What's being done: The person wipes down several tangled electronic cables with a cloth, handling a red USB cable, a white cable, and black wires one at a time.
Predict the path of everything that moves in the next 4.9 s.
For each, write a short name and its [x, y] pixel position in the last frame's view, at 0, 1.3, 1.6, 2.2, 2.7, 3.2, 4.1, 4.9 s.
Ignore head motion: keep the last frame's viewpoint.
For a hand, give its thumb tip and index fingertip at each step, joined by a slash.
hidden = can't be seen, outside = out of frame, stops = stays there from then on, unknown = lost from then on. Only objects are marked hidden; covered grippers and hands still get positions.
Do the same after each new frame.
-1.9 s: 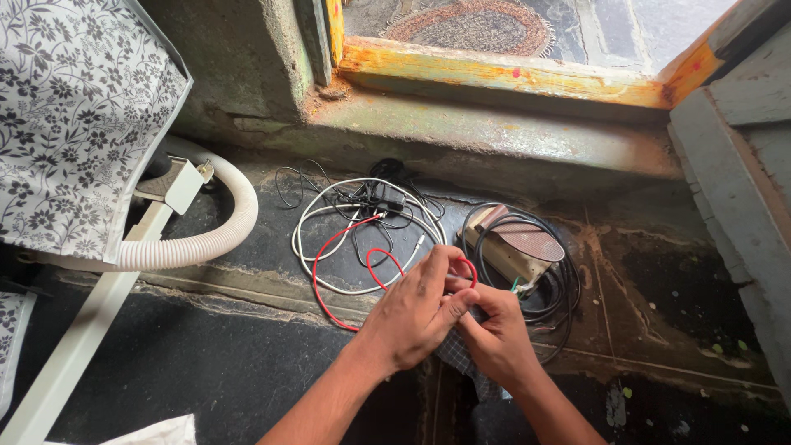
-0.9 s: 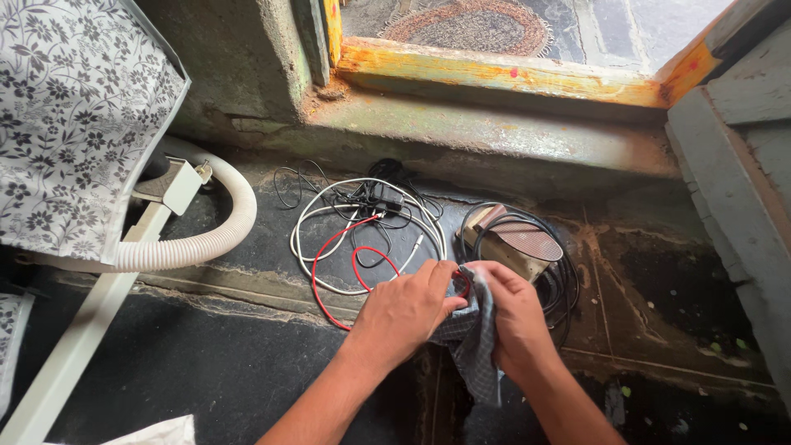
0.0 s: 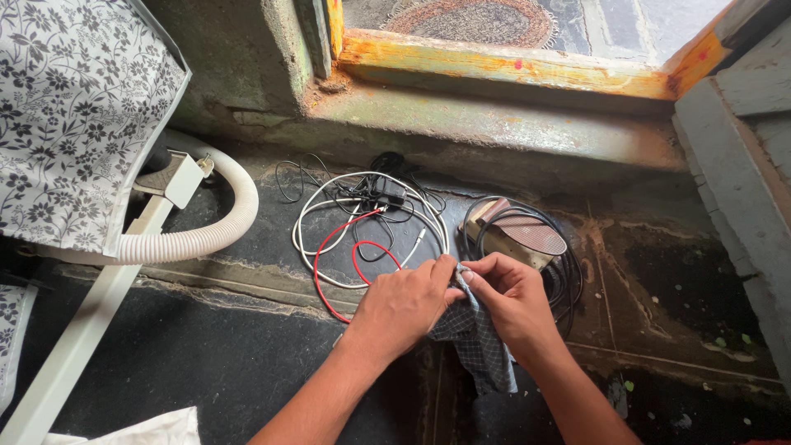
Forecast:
red USB cable: [358, 262] [439, 254] [424, 234] [414, 215] [449, 223] [456, 186] [565, 237] [522, 252]
blue checkered cloth: [478, 331] [483, 321] [510, 310] [493, 331] stops
left hand: [463, 295]/[441, 274] [451, 261]/[439, 268] [423, 234]/[409, 246] [393, 214]/[399, 228] [381, 212]/[369, 228] [426, 236]/[434, 231] [423, 246]/[417, 260] [469, 295]/[460, 290]
right hand: [467, 276]/[464, 274] [525, 253]/[513, 261] [596, 244]/[581, 246] [550, 241]/[545, 238] [677, 242]/[644, 269] [487, 262]/[484, 239] [677, 242]/[634, 241] [507, 254]/[484, 261]

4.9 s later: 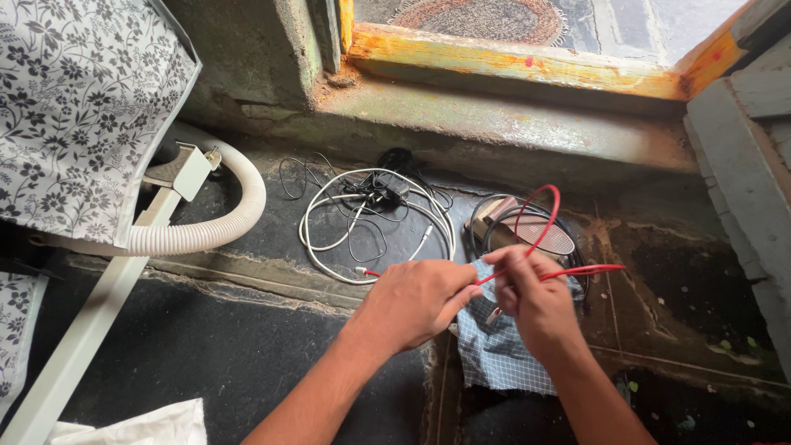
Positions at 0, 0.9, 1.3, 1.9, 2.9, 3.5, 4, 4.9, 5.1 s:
red USB cable: [531, 250] [504, 219] [500, 256] [472, 266] [474, 260] [458, 255] [455, 256] [446, 245] [441, 239]
left hand: [478, 292]/[469, 287] [456, 262]/[445, 282] [497, 302]/[465, 335] [397, 200]/[417, 238] [434, 248]/[440, 250] [415, 236]/[427, 249] [387, 224]/[401, 230] [388, 264]/[330, 196] [379, 239]/[323, 179]
right hand: [516, 251]/[492, 258] [548, 235]/[550, 207] [489, 267]/[485, 230] [443, 304]/[447, 285] [508, 252]/[501, 229] [469, 274]/[467, 254] [450, 298]/[451, 280] [409, 300]/[417, 265] [428, 294]/[419, 273]

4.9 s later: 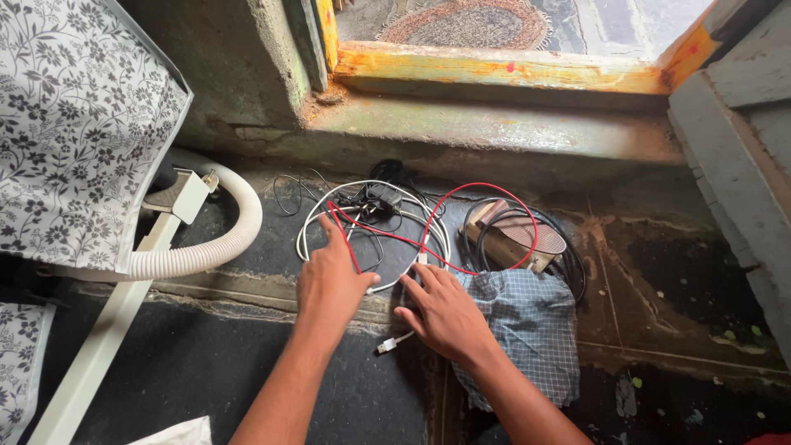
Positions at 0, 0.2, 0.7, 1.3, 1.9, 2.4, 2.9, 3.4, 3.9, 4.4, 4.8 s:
red USB cable: [433, 253] [427, 247] [432, 257] [458, 253] [462, 260] [450, 261] [443, 259] stops
left hand: [376, 274]/[316, 211] [365, 251]/[308, 195] [380, 250]/[388, 237] [418, 254]/[404, 246] [431, 262]/[432, 258] [428, 280]/[426, 276] [416, 295]/[419, 293] [422, 295]/[426, 292] [425, 291]/[427, 297] [426, 294]/[426, 296] [422, 289]/[427, 292]
right hand: [399, 309]/[406, 274] [419, 302]/[409, 282] [430, 308]/[416, 291] [429, 265]/[439, 252] [442, 270]/[441, 254] [436, 286]/[434, 267] [434, 300]/[443, 289] [439, 298]/[444, 284] [446, 292]/[449, 279] [445, 296]/[449, 283] [443, 288]/[446, 272]

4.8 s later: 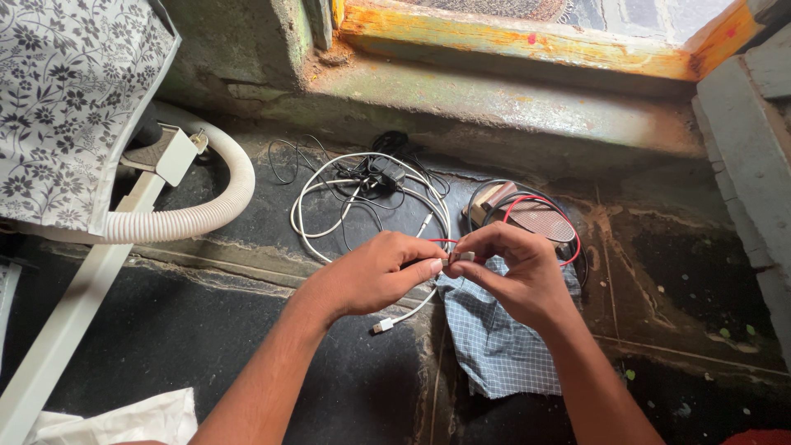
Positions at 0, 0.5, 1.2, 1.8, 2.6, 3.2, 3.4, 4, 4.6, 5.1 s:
red USB cable: [455, 242] [477, 245] [485, 252] [473, 212] [480, 256] [492, 257] [472, 257] [406, 262] [424, 270] [492, 337]
left hand: [437, 269]/[439, 273] [431, 249]/[458, 229] [441, 236]/[459, 220] [482, 287]/[472, 336] [442, 246]/[439, 276] [495, 287]/[441, 348] [481, 268]/[431, 346] [243, 179]/[334, 221] [475, 314]/[422, 296] [526, 438]/[452, 418]
right hand: [456, 269]/[461, 253] [457, 268]/[453, 251] [424, 319]/[420, 272] [482, 238]/[471, 262] [463, 262]/[495, 254] [501, 247]/[529, 242] [473, 242]/[468, 245] [454, 326]/[424, 272] [469, 254]/[485, 250] [483, 271]/[486, 234]

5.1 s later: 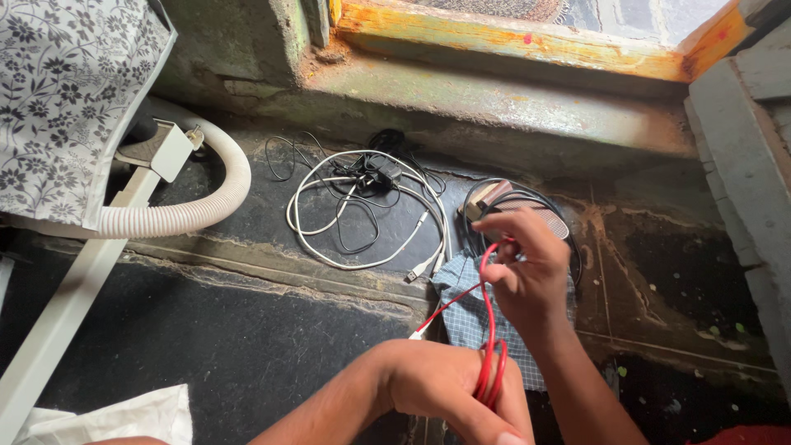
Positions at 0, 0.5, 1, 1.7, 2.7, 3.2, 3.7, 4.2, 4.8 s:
red USB cable: [489, 334] [361, 237] [375, 242] [476, 344] [417, 277] [447, 347] [428, 308] [420, 307] [440, 285]
left hand: [524, 436]/[448, 416] [263, 171]/[335, 236] [389, 191]/[397, 224] [500, 407]/[438, 394] [476, 308]/[452, 323] [464, 431]/[406, 387] [446, 310]/[400, 357] [435, 341]/[405, 360] [437, 250]/[430, 284]
right hand: [481, 267]/[483, 230] [414, 297]/[421, 293] [427, 276]/[435, 277] [487, 297]/[479, 274] [450, 299]/[459, 286] [447, 292]/[419, 308] [452, 252]/[434, 292] [463, 269]/[441, 295] [480, 235]/[455, 258]

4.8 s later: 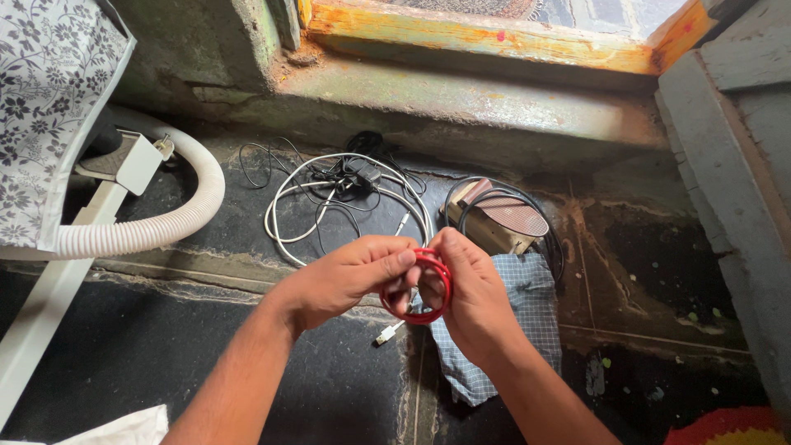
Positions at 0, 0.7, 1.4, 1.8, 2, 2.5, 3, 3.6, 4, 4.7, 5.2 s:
red USB cable: [417, 286] [410, 260] [411, 253] [415, 257] [420, 259] [400, 246] [405, 286] [429, 222] [419, 168] [452, 209] [495, 215]
left hand: [412, 250]/[406, 285] [396, 222]/[400, 253] [397, 227]/[408, 243] [404, 230]/[411, 248] [409, 240]/[419, 246] [397, 221]/[395, 216] [407, 224]/[399, 238] [417, 229]/[392, 247] [396, 203]/[385, 225] [418, 219]/[412, 219] [407, 241]/[388, 244]
right hand: [454, 232]/[431, 257] [424, 264]/[419, 233] [432, 254]/[425, 232] [432, 263]/[427, 232] [435, 262]/[433, 223] [467, 233]/[475, 199] [439, 242]/[427, 249] [751, 188]/[720, 182] [723, 181]/[668, 185] [428, 245]/[411, 230] [494, 222]/[483, 226]

